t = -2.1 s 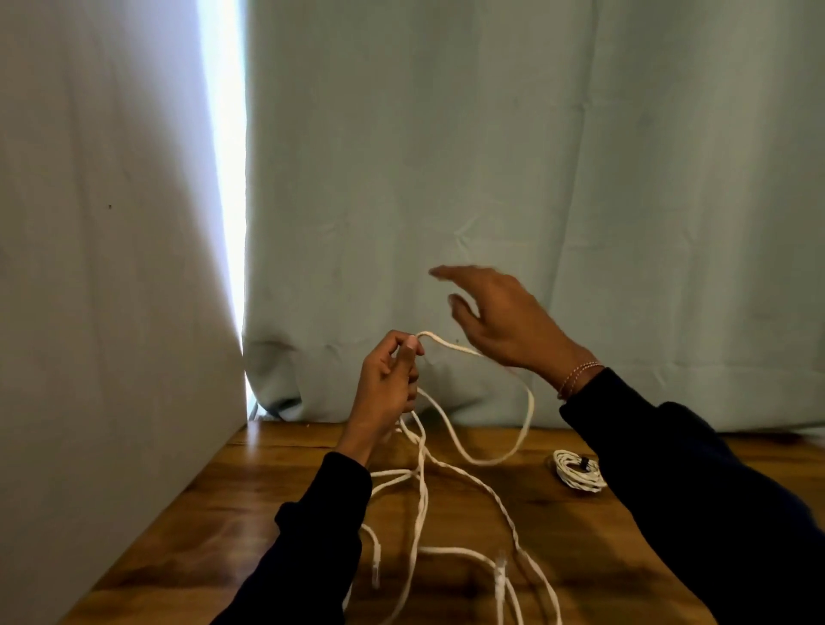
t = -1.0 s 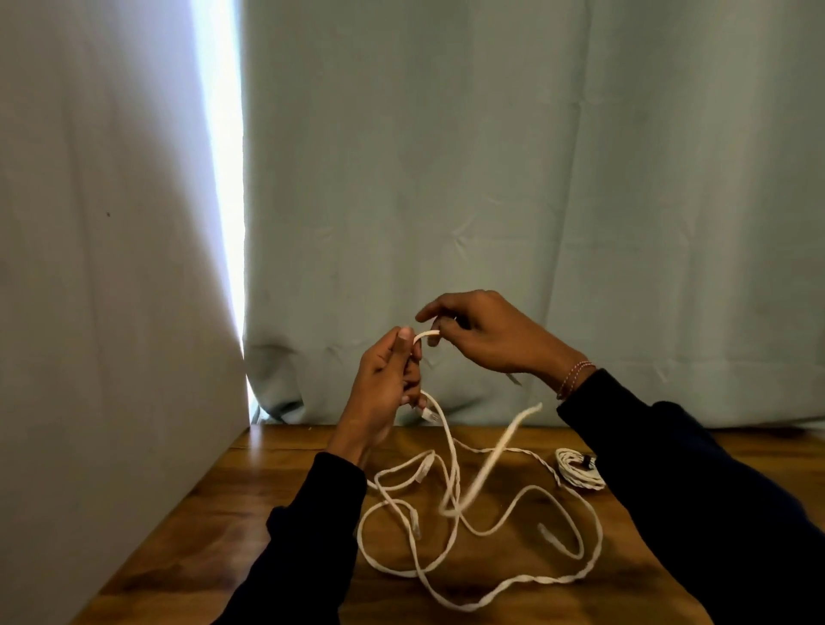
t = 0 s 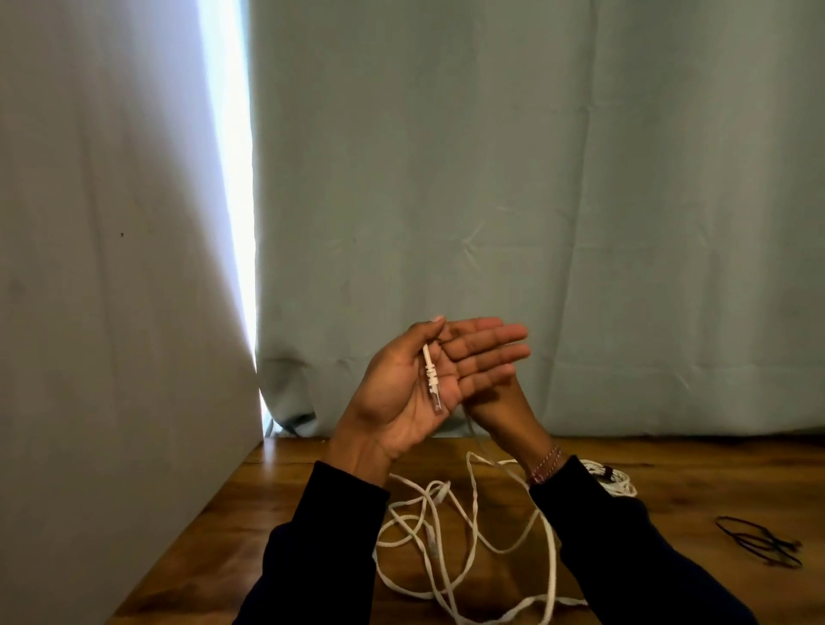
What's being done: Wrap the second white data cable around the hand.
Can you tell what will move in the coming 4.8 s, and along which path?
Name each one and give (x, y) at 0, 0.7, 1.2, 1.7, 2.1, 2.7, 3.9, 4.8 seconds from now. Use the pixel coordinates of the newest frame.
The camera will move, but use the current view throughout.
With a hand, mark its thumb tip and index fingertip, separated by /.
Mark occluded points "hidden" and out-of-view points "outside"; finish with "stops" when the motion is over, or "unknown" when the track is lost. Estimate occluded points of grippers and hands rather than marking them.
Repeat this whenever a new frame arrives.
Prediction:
white data cable: (431, 367) (422, 378) (456, 390) (477, 386) (431, 375) (408, 381) (421, 369) (443, 373)
left hand: (451, 320)/(513, 328) (427, 329)/(435, 292) (462, 345)/(490, 365) (502, 333)/(522, 399) (451, 308)/(495, 306) (411, 320)/(439, 323) (443, 332)/(475, 329) (448, 316)/(499, 369)
right hand: (474, 357)/(487, 344) (449, 437)/(439, 422) (491, 369)/(501, 349) (504, 331)/(474, 290) (457, 406)/(445, 393) (453, 419)/(427, 360) (435, 423)/(426, 415) (465, 353)/(466, 322)

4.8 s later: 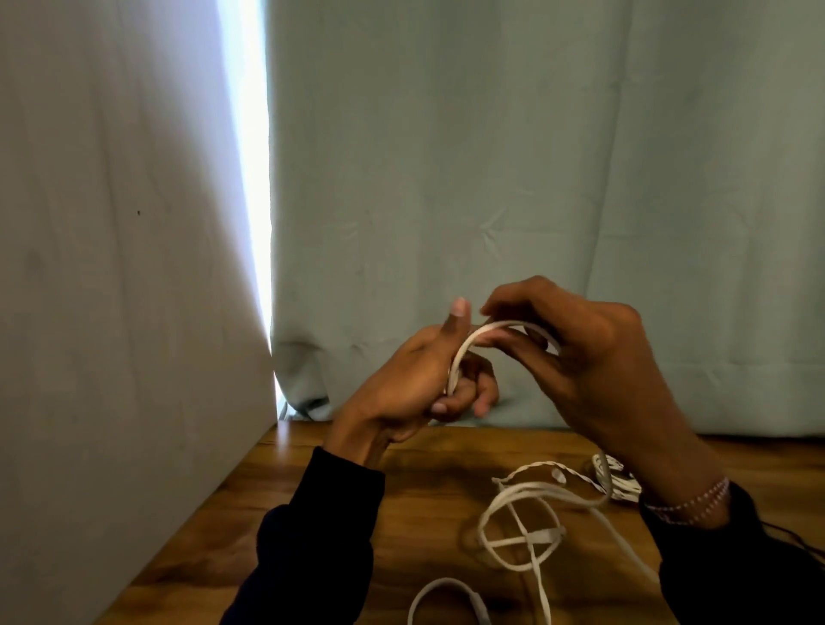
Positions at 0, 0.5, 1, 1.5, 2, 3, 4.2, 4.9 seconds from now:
white data cable: (460, 358) (454, 372) (440, 361) (447, 355) (422, 331) (431, 363) (449, 366) (474, 335)
left hand: (466, 298)/(519, 356) (503, 338)/(549, 374) (472, 319)/(500, 294) (451, 320)/(445, 290) (437, 305)/(464, 296) (459, 312)/(465, 370) (462, 304)/(499, 349) (510, 346)/(511, 386)
right hand: (484, 337)/(486, 305) (488, 340)/(462, 302) (467, 411)/(458, 416) (451, 423)/(465, 444) (457, 369)/(435, 372) (480, 344)/(450, 296) (468, 350)/(481, 312) (482, 350)/(460, 326)

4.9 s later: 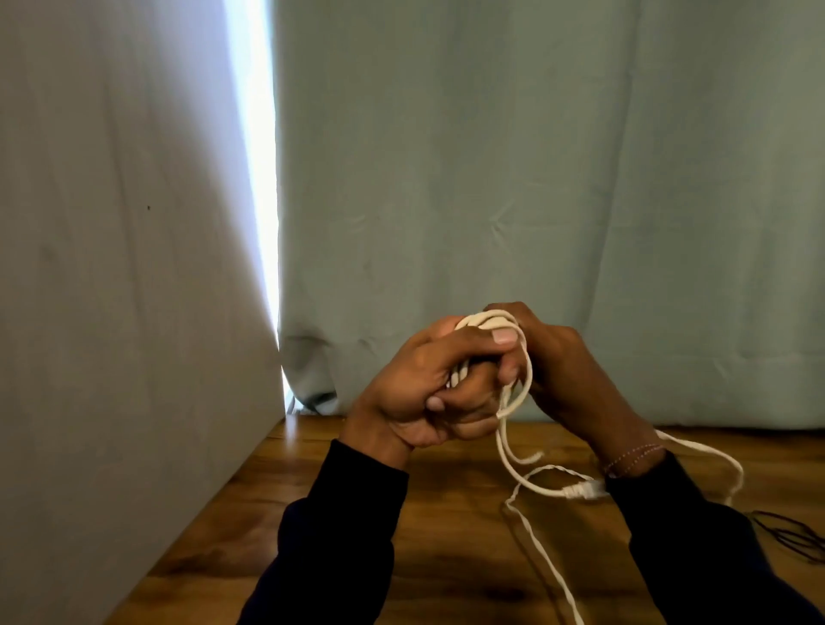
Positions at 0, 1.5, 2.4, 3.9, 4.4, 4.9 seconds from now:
white data cable: (487, 329) (461, 351) (508, 342) (465, 381) (468, 353) (483, 340)
left hand: (526, 338)/(527, 379) (452, 304)/(484, 352) (500, 301)/(475, 345) (486, 300)/(459, 368) (471, 285)/(463, 331) (477, 282)/(486, 323)
right hand: (493, 343)/(472, 320) (504, 336)/(492, 324) (534, 295)/(506, 326) (478, 336)/(495, 384) (505, 297)/(480, 325) (520, 292)/(480, 316)

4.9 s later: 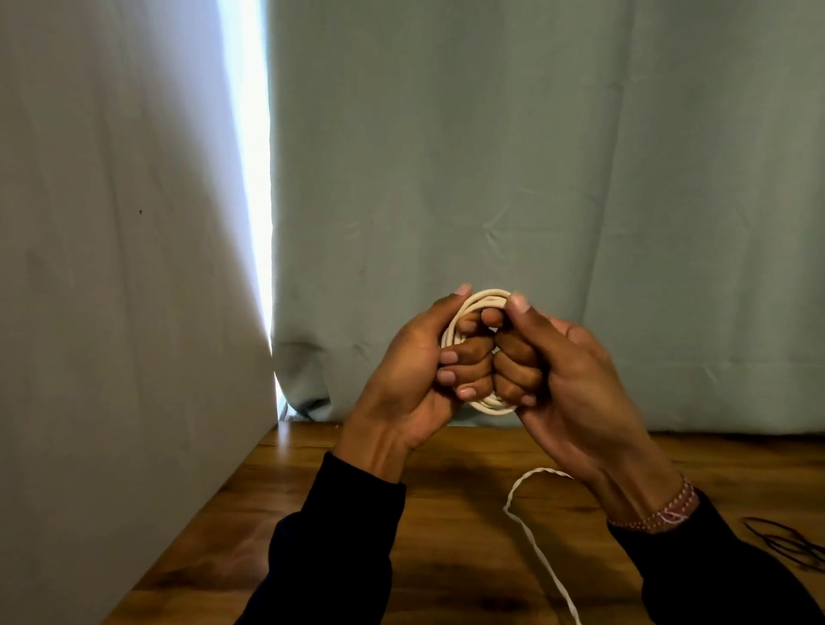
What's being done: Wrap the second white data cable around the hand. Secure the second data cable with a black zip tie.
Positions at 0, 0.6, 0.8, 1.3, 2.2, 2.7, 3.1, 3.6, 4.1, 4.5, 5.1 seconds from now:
white data cable: (480, 348) (520, 335) (519, 326) (508, 347) (531, 347) (662, 387) (762, 441) (757, 466) (715, 443) (654, 418) (525, 375)
black zip tie: (786, 542) (786, 542) (786, 542) (786, 542) (786, 542) (786, 542) (786, 542) (779, 536) (770, 474) (796, 405) (632, 372)
left hand: (474, 289)/(483, 331) (512, 307)/(532, 334) (516, 312)/(526, 338) (500, 305)/(518, 346) (504, 299)/(520, 338) (619, 340)/(648, 375) (709, 391)/(742, 427) (712, 420)/(746, 444) (671, 402)/(697, 429) (617, 380)/(642, 405) (497, 331)/(512, 361)
right hand: (517, 299)/(478, 324) (546, 298)/(511, 326) (537, 305)/(506, 330) (527, 303)/(493, 336) (594, 283)/(530, 292) (739, 321)/(692, 321) outside/(800, 430) (796, 524)/(797, 528) (783, 473)/(781, 481) (750, 396)/(735, 398) (555, 335)/(542, 326)

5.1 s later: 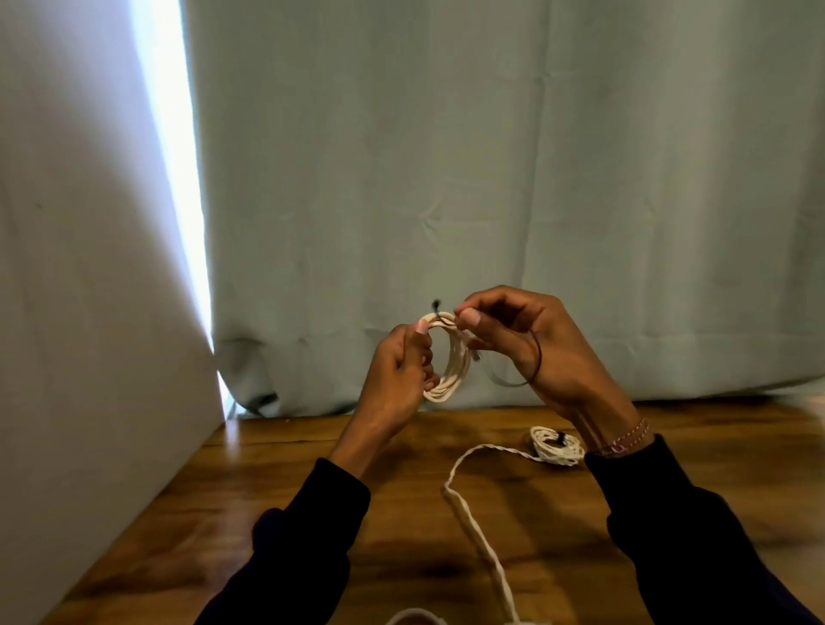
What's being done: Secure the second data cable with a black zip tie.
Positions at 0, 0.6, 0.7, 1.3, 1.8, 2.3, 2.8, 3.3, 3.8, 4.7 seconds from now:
white data cable: (447, 357) (406, 338) (408, 342) (401, 346) (387, 359) (379, 367) (378, 374) (392, 366) (406, 358) (422, 364)
black zip tie: (531, 348) (450, 372) (437, 384) (411, 364) (413, 382) (409, 365) (390, 328) (403, 359) (413, 375) (447, 380)
left hand: (420, 317)/(436, 345) (384, 299)/(401, 326) (388, 301)/(409, 324) (385, 300)/(401, 326) (377, 318)/(397, 331) (358, 317)/(379, 319) (351, 334)/(372, 329) (377, 320)/(392, 345) (399, 297)/(416, 305) (419, 298)/(434, 311)
right hand: (466, 318)/(456, 310) (412, 327)/(405, 319) (411, 325)/(402, 314) (404, 329)/(395, 322) (390, 345)/(382, 340) (388, 341)/(376, 322) (382, 337)/(374, 323) (407, 301)/(400, 276) (416, 299)/(410, 277) (428, 302)/(427, 296)

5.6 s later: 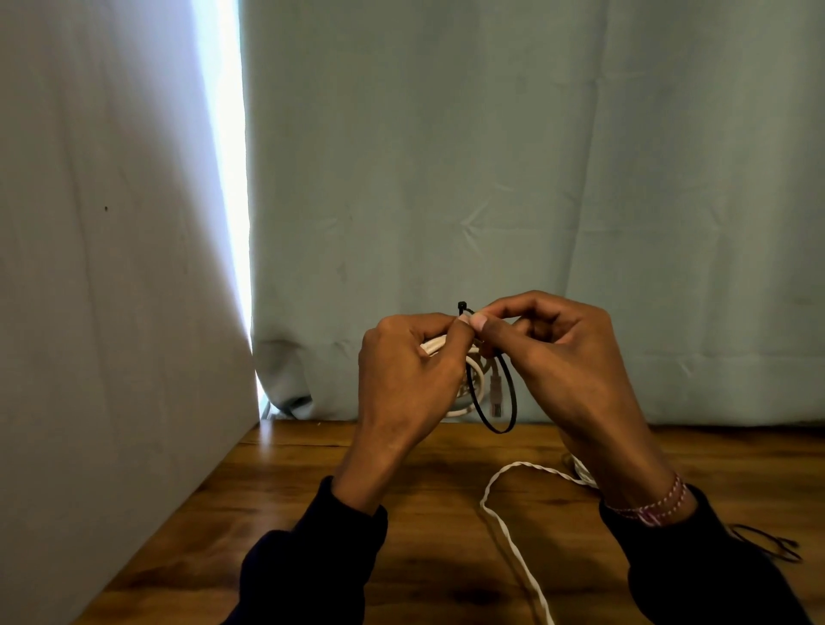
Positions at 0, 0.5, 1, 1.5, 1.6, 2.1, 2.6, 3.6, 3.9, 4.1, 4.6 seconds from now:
white data cable: (465, 378) (466, 379) (473, 377) (470, 403) (472, 405) (474, 407) (475, 408) (481, 395) (488, 391) (488, 390) (494, 388)
black zip tie: (495, 397) (495, 397) (500, 401) (499, 347) (499, 347) (498, 342) (504, 326) (521, 305) (505, 317) (506, 321) (504, 313)
left hand: (469, 308)/(484, 323) (471, 306)/(486, 324) (483, 327)/(494, 335) (491, 355)/(502, 369) (490, 354)/(504, 369) (491, 354)/(504, 373) (489, 355)/(504, 372) (479, 330)/(485, 373) (479, 321)/(492, 373) (486, 329)/(498, 369) (495, 338)/(491, 348)
right hand: (479, 314)/(478, 310) (477, 313)/(479, 307) (485, 299)/(498, 297) (541, 264)/(522, 274) (529, 269)/(503, 289) (527, 281)/(514, 285) (491, 318)/(480, 336) (495, 313)/(498, 328) (511, 295)/(524, 318) (514, 297)/(525, 318) (514, 299)/(520, 311)

